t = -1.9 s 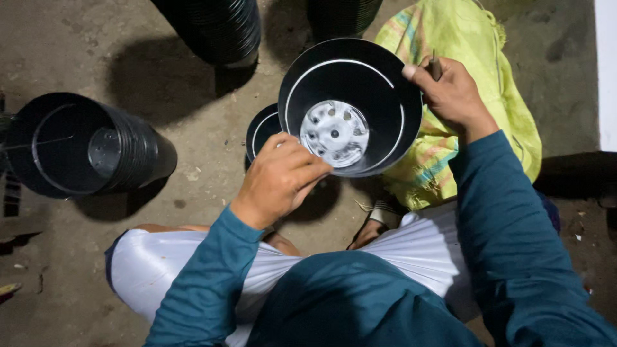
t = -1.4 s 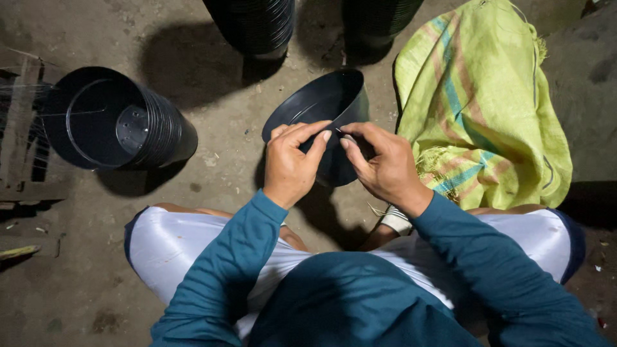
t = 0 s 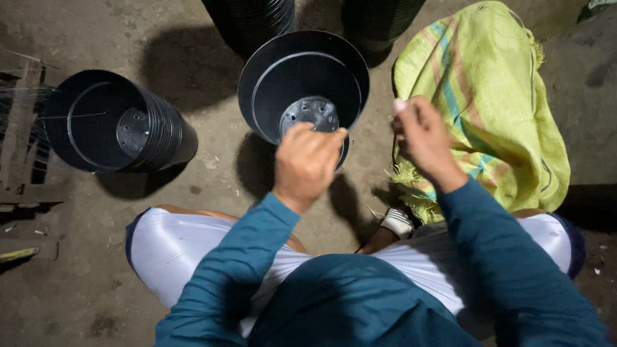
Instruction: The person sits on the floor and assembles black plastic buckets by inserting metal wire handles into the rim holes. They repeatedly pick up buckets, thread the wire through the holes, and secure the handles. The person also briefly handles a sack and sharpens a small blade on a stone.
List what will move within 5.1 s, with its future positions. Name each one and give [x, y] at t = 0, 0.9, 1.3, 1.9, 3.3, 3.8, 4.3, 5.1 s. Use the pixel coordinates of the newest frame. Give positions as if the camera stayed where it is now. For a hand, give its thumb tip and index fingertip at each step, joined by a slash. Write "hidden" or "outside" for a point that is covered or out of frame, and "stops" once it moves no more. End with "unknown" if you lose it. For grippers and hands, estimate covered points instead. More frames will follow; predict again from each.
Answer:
black plastic bucket: [304, 94] [390, 153] [359, 134] [331, 129] [344, 93] hidden hidden hidden
black plastic bucket: [307, 127] [307, 127] [307, 127] [307, 127] [307, 127] [307, 127] [307, 127] [311, 139]
small metal blade: [398, 104] [437, 93] [407, 113] [351, 149] [379, 150] [461, 95] [469, 94] [432, 109]
left hand: [338, 146]/[342, 131] [356, 219]/[369, 211] [341, 170]/[349, 163] [334, 151]/[338, 141] [352, 151]/[362, 137] unknown
right hand: [395, 106]/[396, 117] [427, 105]/[420, 100] [434, 80]/[425, 69] [350, 155]/[355, 146] [386, 159]/[388, 150] [458, 103]/[457, 99] [466, 102]/[465, 99] [430, 114]/[431, 113]

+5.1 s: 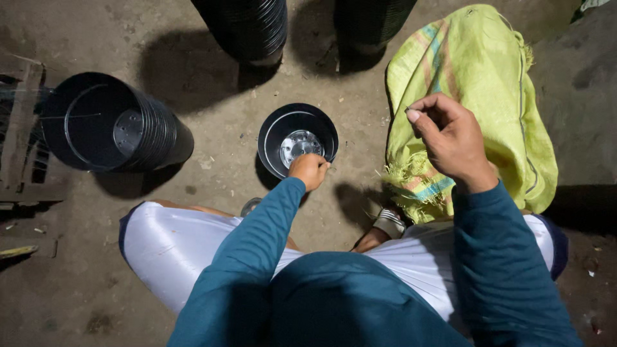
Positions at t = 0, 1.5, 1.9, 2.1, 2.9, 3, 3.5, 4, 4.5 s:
black plastic bucket: [298, 141] [306, 126] [301, 124] [298, 123] [314, 115] [336, 112] [358, 118] [304, 125] [297, 122]
small metal blade: [412, 111] [338, 145] [335, 143] [336, 144] [392, 123] [414, 111] [445, 91] [330, 142] [331, 146]
left hand: [328, 165]/[326, 166] [326, 145]/[326, 134] [329, 147]/[331, 134] [329, 149]/[332, 136] [350, 170]/[362, 151] [345, 180]/[357, 167] [331, 174]/[337, 165] [315, 143]/[315, 133] [318, 146]/[317, 137]
right hand: [410, 115]/[411, 114] [336, 149]/[341, 141] [332, 150]/[339, 145] [333, 149]/[340, 144] [375, 129]/[387, 134] [398, 120]/[407, 122] [418, 87]/[432, 102] [330, 151]/[331, 138] [330, 155]/[330, 141]

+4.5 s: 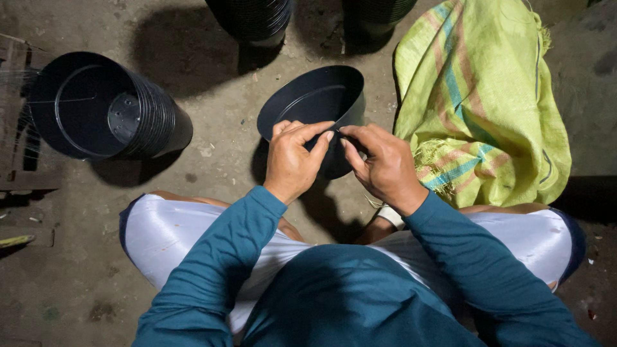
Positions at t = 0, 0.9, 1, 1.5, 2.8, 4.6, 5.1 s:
black plastic bucket: [313, 110] [323, 110] [324, 113] [334, 116] [385, 141] [347, 80] hidden
small metal blade: [344, 135] [363, 144] [368, 147] [414, 107] [439, 86] [409, 152] [463, 107]
left hand: [330, 135]/[329, 125] [346, 153]/[352, 139] [344, 150]/[350, 137] [371, 185]/[378, 162] [355, 203]/[362, 196] [353, 138]/[364, 123] unknown
right hand: [344, 144]/[344, 130] [366, 151]/[365, 143] [375, 150]/[369, 145] [390, 107]/[404, 116] [415, 91]/[442, 103] [405, 159]/[403, 147] [455, 109]/[455, 102]

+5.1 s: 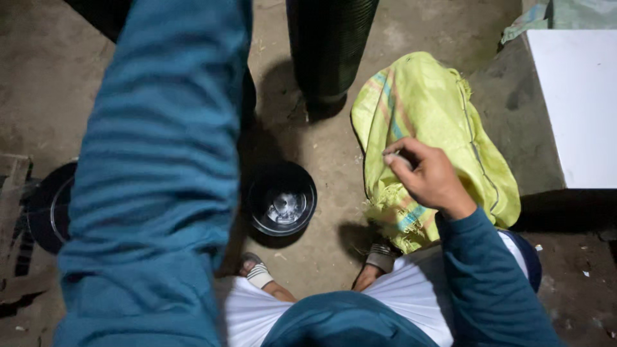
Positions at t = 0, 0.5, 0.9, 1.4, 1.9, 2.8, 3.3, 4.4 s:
black plastic bucket: [281, 200] [281, 200] [278, 197] [269, 189] [287, 197] [271, 188] [265, 178] [299, 174]
small metal blade: [398, 159] [406, 152] [390, 159] [363, 168] [322, 187] [312, 195] [326, 191] [376, 147]
right hand: [391, 162]/[391, 156] [397, 158]/[396, 152] [385, 162]/[387, 157] [363, 173]/[365, 166] [321, 192]/[320, 182] [311, 200]/[314, 192] [333, 197]/[329, 196] [367, 138]/[369, 145]

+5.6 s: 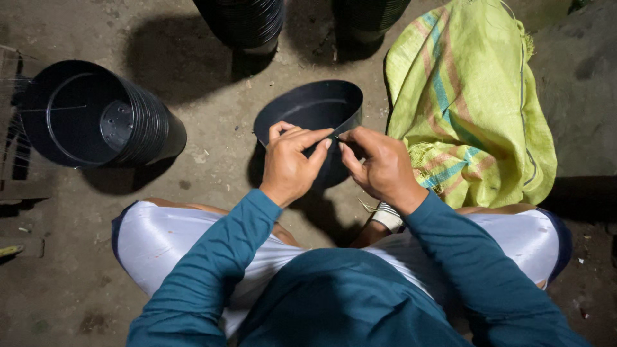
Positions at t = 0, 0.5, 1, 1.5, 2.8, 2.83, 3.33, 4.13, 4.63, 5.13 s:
black plastic bucket: [310, 120] [305, 103] [299, 90] [375, 135] [316, 122] [316, 122] [306, 120] [342, 102] hidden hidden
small metal blade: [339, 138] [344, 137] [396, 104] [443, 91] [335, 145] [335, 145] [338, 145] [382, 145] [514, 92] [496, 92]
left hand: [328, 142]/[329, 132] [327, 144]/[330, 134] [337, 147]/[341, 136] [342, 199]/[352, 188] [321, 141]/[322, 131] [321, 141]/[322, 132] [325, 147]/[328, 134] [352, 156]/[367, 137] unknown
right hand: [342, 146]/[346, 137] [341, 146]/[347, 135] [393, 102]/[396, 118] [419, 98]/[429, 106] [336, 152]/[337, 141] [336, 152]/[337, 141] [339, 151]/[341, 143] [386, 158]/[386, 146] [517, 101]/[512, 93] [492, 100]/[489, 93]

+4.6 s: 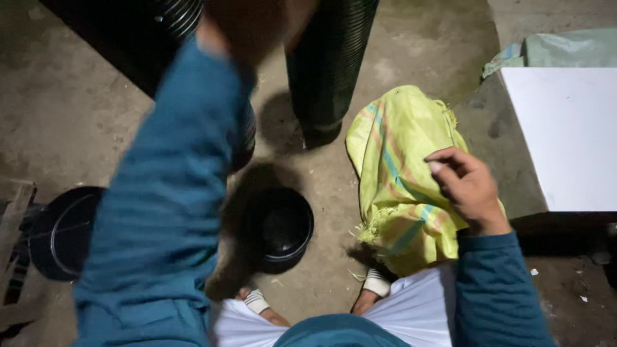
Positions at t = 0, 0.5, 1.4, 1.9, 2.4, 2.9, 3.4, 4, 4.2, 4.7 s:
black plastic bucket: [278, 227] [278, 227] [258, 213] [276, 214] [285, 222] [288, 224] [291, 224] [280, 211] [280, 207] [282, 184]
small metal blade: [432, 161] [418, 163] [346, 193] [329, 207] [319, 199] [315, 205] [318, 208] [317, 210] [322, 206] [361, 186]
right hand: [436, 167]/[431, 162] [417, 169]/[414, 165] [347, 200]/[346, 195] [326, 215]/[328, 211] [316, 205]/[318, 197] [316, 211]/[317, 202] [320, 213]/[318, 204] [315, 215]/[319, 208] [324, 213]/[325, 205] [348, 185]/[353, 191]

